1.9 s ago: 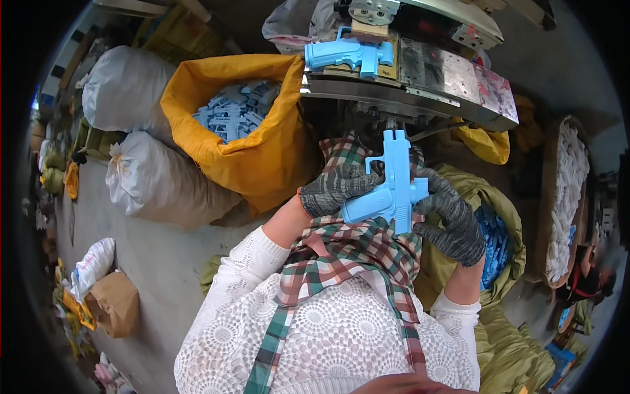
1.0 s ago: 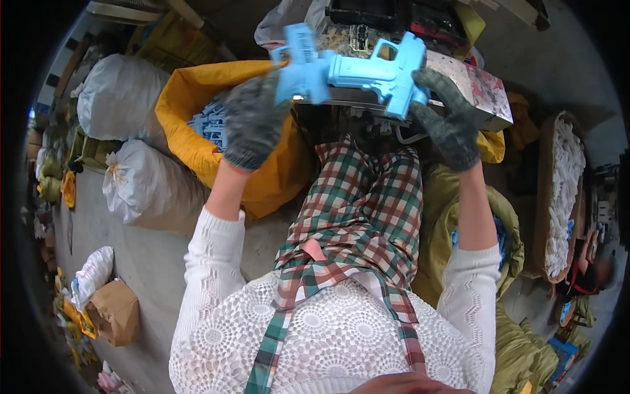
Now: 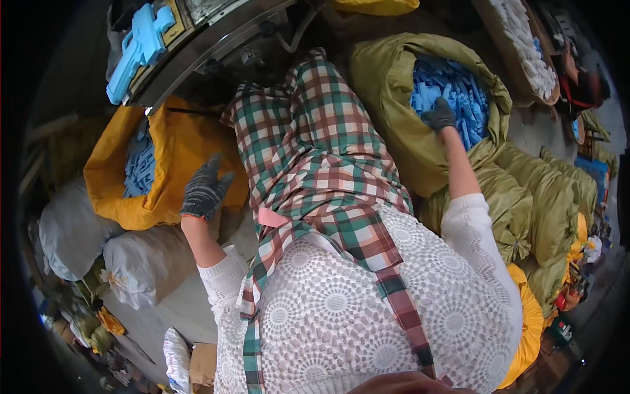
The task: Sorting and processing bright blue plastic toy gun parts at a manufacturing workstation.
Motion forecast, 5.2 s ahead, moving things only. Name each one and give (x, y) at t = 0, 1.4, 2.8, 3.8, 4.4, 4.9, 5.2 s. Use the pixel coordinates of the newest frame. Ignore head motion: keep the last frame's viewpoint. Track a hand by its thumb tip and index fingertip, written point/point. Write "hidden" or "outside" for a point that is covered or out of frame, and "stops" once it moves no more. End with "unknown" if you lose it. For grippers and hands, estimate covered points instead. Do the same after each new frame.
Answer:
blue plastic toy gun: (140, 47) (174, 30) hidden hidden hidden hidden hidden
blue plastic toy gun: hidden (267, 27) (146, 45) stops
olive green sack of blue parts: (429, 106) (429, 106) (430, 107) (415, 104) (408, 105) (410, 107) (416, 113)
left hand: (230, 176)/(216, 155) (154, 58)/(119, 43) (211, 154)/(199, 134) (255, 158)/(249, 141) (300, 136)/(295, 113) (392, 83)/(366, 49) (352, 74)/(349, 64)
right hand: (423, 110)/(437, 98) (325, 55)/(319, 3) (394, 125)/(410, 108) (408, 95)/(410, 91) (459, 110)/(479, 117) (457, 129)/(461, 128) (480, 161)/(483, 155)

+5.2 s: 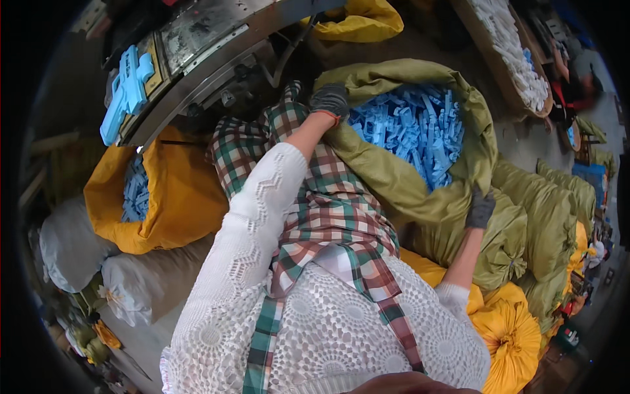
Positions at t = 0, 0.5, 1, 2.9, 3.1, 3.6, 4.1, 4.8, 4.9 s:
blue plastic toy gun: (127, 91) (127, 91) (127, 91) (127, 91) (148, 63) (107, 176) hidden hidden hidden
blue plastic toy gun: hidden hidden hidden (272, 161) (233, 98) (123, 87) (128, 96) stops
olive green sack of blue parts: (408, 140) (412, 122) (390, 88) (366, 117) stops
left hand: (344, 101)/(341, 90) (315, 148)/(313, 143) (338, 144)/(339, 142) (205, 150)/(189, 131) (152, 71)/(125, 55) (126, 194)/(103, 195) (167, 184)/(147, 168) (245, 211)/(234, 189) (257, 208)/(248, 183)
right hand: (474, 184)/(477, 178) (526, 95)/(517, 81) (456, 12)/(449, 8) (324, 159)/(318, 133) (311, 96)/(301, 48) (183, 51)/(162, 36) (378, 52)/(376, 45) (399, 112)/(392, 92) (403, 109)/(400, 85)

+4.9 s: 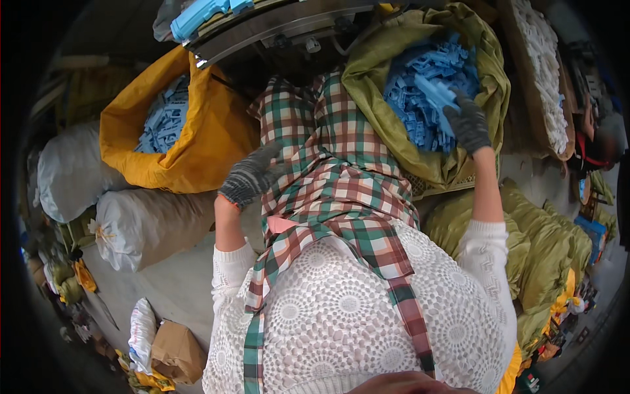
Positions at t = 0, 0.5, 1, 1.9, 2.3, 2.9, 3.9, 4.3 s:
blue plastic toy gun: (437, 95) (304, 143) (375, 70) (203, 0) (204, 8) (204, 8) (204, 8) outside
blue plastic toy gun: hidden hidden hidden hidden hidden (416, 100) (347, 36) (325, 7)
left hand: (283, 166)/(279, 141) (299, 136)/(306, 127) (203, 43)/(178, 27) (165, 140)/(130, 130) (245, 154)/(236, 132) (317, 154)/(310, 121) (245, 70)/(232, 51) (220, 25)/outside
right hand: (442, 110)/(444, 88) (346, 152)/(337, 110) (398, 113)/(412, 77) outside (411, 94)/(402, 84) (433, 101)/(426, 93) (371, 86)/(386, 47) (362, 43)/outside

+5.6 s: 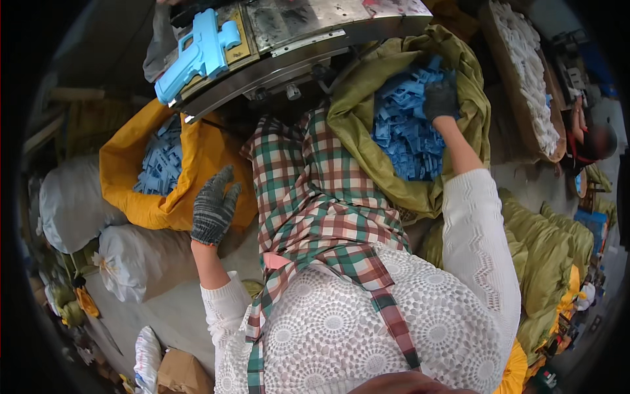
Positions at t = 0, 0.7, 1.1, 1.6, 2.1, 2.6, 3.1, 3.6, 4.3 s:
blue plastic toy gun: (200, 53) (200, 53) (200, 53) (193, 89) hidden hidden hidden hidden hidden
blue plastic toy gun: hidden (315, 143) (320, 118) (252, 72) (197, 58) stops
blue plastic toy gun: hidden hidden hidden hidden hidden hidden (394, 141) (376, 123) (332, 119)
left hand: (236, 189)/(230, 169) (302, 167)/(304, 152) (199, 107)/(173, 94) (189, 119)/(162, 104) (188, 172)/(159, 157) (214, 188)/(203, 170) (247, 182)/(242, 163) (335, 175)/(336, 152) (208, 90)/(190, 61)
right hand: (430, 98)/(428, 87) (356, 162)/(352, 111) (364, 148)/(365, 102) (314, 86)/(305, 43) (257, 45)/(239, 22) (419, 91)/(408, 74) (403, 159)/(403, 133) (387, 164)/(409, 142) (350, 152)/(349, 124)

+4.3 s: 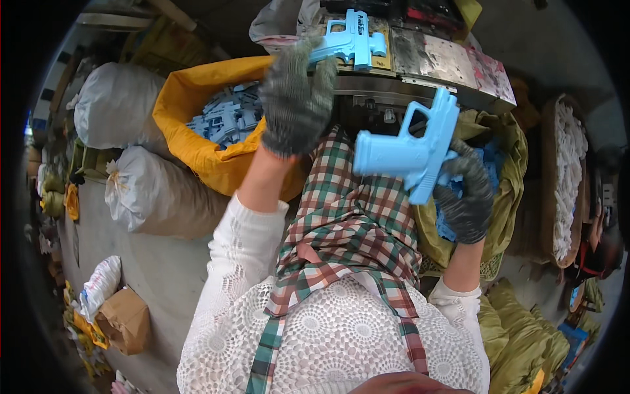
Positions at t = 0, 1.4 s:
blue plastic toy gun: (417, 154) (328, 44)
left hand: (347, 76)/(342, 44) (311, 178)/(314, 158)
right hand: (427, 186)/(440, 164) (445, 157)/(450, 142)

